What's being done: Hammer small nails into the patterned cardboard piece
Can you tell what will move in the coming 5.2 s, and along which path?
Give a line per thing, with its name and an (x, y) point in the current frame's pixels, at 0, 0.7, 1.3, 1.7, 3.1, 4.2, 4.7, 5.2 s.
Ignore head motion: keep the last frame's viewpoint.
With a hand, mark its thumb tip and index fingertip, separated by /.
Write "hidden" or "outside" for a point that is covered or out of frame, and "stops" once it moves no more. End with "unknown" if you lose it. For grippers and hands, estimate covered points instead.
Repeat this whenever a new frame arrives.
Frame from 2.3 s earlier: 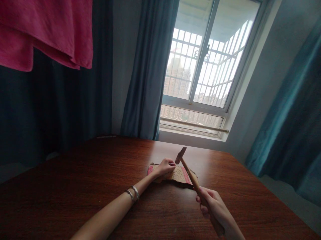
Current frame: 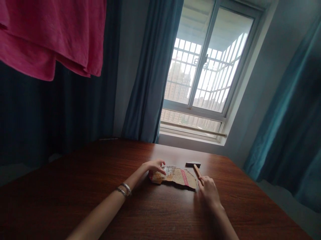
wooden-handled hammer: (200, 177) (203, 180) (203, 180) (203, 180) (203, 180) (203, 180) (207, 185) hidden
patterned cardboard piece: (174, 177) (172, 176) (172, 176) (173, 176) (171, 185) hidden (225, 185) (225, 184)
bunch of small nails: (168, 170) (169, 170) (169, 169) (170, 169) (168, 174) hidden (226, 175) (227, 175)
bunch of small nails: (173, 170) (174, 170) (174, 169) (175, 169) (173, 174) hidden (229, 181) (230, 180)
left hand: (165, 175)/(166, 166) (166, 179)/(168, 167) (166, 176)/(169, 167) (165, 174)/(170, 166) (162, 176)/(167, 172) (186, 169)/(182, 164) (211, 185)/(201, 167) unknown
right hand: (200, 181)/(199, 179) (178, 174)/(178, 171) (179, 174)/(179, 167) (179, 174)/(179, 167) (178, 180)/(175, 176) unknown

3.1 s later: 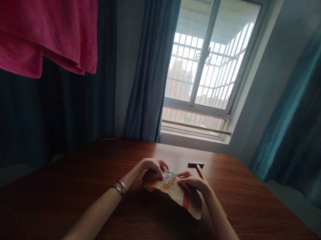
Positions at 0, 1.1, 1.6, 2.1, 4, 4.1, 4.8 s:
wooden-handled hammer: (204, 179) (204, 179) (211, 189) hidden (108, 163) (109, 162) (111, 161)
patterned cardboard piece: (172, 189) hidden (231, 188) (231, 186) hidden hidden (143, 174)
bunch of small nails: (168, 176) hidden (232, 177) (233, 177) hidden hidden (142, 168)
bunch of small nails: (174, 177) hidden (235, 183) (236, 182) hidden hidden (147, 167)
left hand: (162, 179)/(168, 174) (188, 170)/(184, 165) (216, 188)/(204, 168) unknown

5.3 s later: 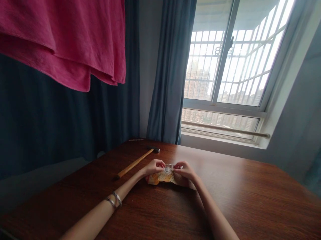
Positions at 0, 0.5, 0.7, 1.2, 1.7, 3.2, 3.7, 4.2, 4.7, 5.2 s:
bunch of small nails: (167, 169) (167, 169) (167, 169) (167, 169) (167, 169) (166, 169) (166, 169) (161, 163) (163, 164) (165, 169)
bunch of small nails: (172, 169) (172, 169) (173, 169) (178, 165) (177, 166) (173, 167) (176, 166) (175, 165) (175, 165) (172, 169)
left hand: (164, 170)/(166, 168) (164, 170)/(165, 170) (165, 170)/(165, 170) (165, 170)/(166, 170) (165, 170)/(166, 170) (166, 169)/(166, 171) (166, 170)/(166, 172) (162, 162)/(161, 165) (162, 164)/(162, 166) (166, 174)/(167, 174)
right hand: (175, 170)/(174, 170) (175, 169)/(174, 170) (175, 169)/(174, 171) (180, 163)/(178, 163) (180, 166)/(177, 168) (172, 171)/(172, 172) (176, 163)/(175, 165) (178, 166)/(175, 169) (178, 166)/(175, 165) (173, 175)/(171, 174)

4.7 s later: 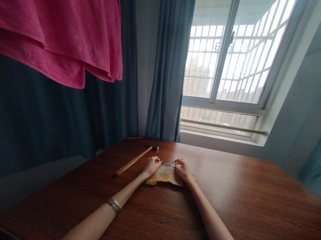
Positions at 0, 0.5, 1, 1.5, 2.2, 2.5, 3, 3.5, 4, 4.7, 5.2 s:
patterned cardboard piece: (169, 175) (167, 178) (166, 179) (166, 183) (166, 183) (166, 183) (166, 183) (166, 183) (166, 183) (167, 188) (165, 189)
bunch of small nails: (162, 162) (164, 167) (164, 167) (161, 162) (162, 164) (165, 171) (166, 171) (167, 168) (163, 163) stops
bunch of small nails: (174, 163) (171, 167) (172, 167) (174, 164) (171, 166) (170, 167) (171, 168) (173, 167) (173, 166) (167, 169) (167, 169)
left hand: (161, 162)/(161, 163) (164, 172)/(165, 172) (166, 171)/(166, 172) (160, 160)/(160, 162) (160, 167)/(161, 167) (164, 175)/(166, 175) (168, 175)/(165, 177) (170, 171)/(169, 172) (162, 164)/(161, 165) (156, 181)/(157, 179) (155, 180)/(155, 176)
right hand: (177, 164)/(174, 163) (171, 172)/(169, 172) (173, 169)/(171, 170) (176, 168)/(174, 169) (173, 169)/(172, 169) (170, 174)/(168, 174) (172, 167)/(170, 168) (175, 168)/(174, 166) (177, 167)/(175, 165) (182, 185)/(183, 172) (196, 177)/(193, 172)

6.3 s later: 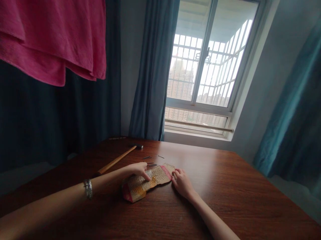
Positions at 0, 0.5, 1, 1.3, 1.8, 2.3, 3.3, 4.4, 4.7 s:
patterned cardboard piece: (149, 181) (160, 173) (179, 175) (177, 176) (175, 175) (174, 174) (173, 172) stops
left hand: (149, 179)/(148, 172) (157, 172)/(158, 168) (174, 174)/(176, 169) (169, 171)/(173, 167) (168, 171)/(171, 164) (163, 175)/(166, 167) (150, 154)/(149, 155) (161, 157)/(160, 156) (163, 157)/(162, 156)
right hand: (173, 176)/(172, 175) (184, 165)/(184, 161) (192, 170)/(193, 165) (191, 171)/(192, 162) (189, 174)/(191, 166) (181, 178)/(182, 169) (184, 168)/(186, 162) (188, 168)/(185, 168) (183, 169)/(184, 164)

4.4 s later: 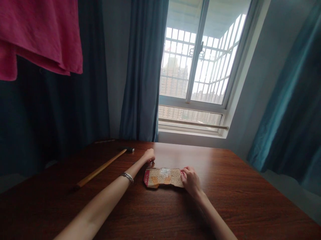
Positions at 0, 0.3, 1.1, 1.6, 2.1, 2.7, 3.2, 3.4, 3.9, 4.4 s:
wooden-handled hammer: (106, 165) (106, 165) (106, 165) (106, 165) (106, 165) (107, 164) (120, 163) (124, 162) (122, 159) (164, 170)
single small nail: (153, 161) (154, 162) (164, 167) (165, 171) (164, 171) (163, 172) (163, 172) (163, 172) (163, 172) hidden
left hand: (154, 161)/(153, 159) (156, 161)/(155, 160) (165, 165)/(164, 167) (165, 167)/(165, 168) (162, 166)/(163, 168) (164, 170)/(165, 170) (164, 170)/(165, 171) (164, 170)/(164, 171) (163, 171)/(164, 171) (163, 173)/(163, 173)
right hand: (183, 173)/(180, 173) (178, 175)/(178, 169) (175, 180)/(180, 169) (175, 181)/(180, 170) (132, 172)/(130, 162) (85, 187)/(88, 173) (109, 174)/(115, 164) (113, 173)/(126, 159) (116, 164)/(118, 164) (157, 170)/(158, 175)

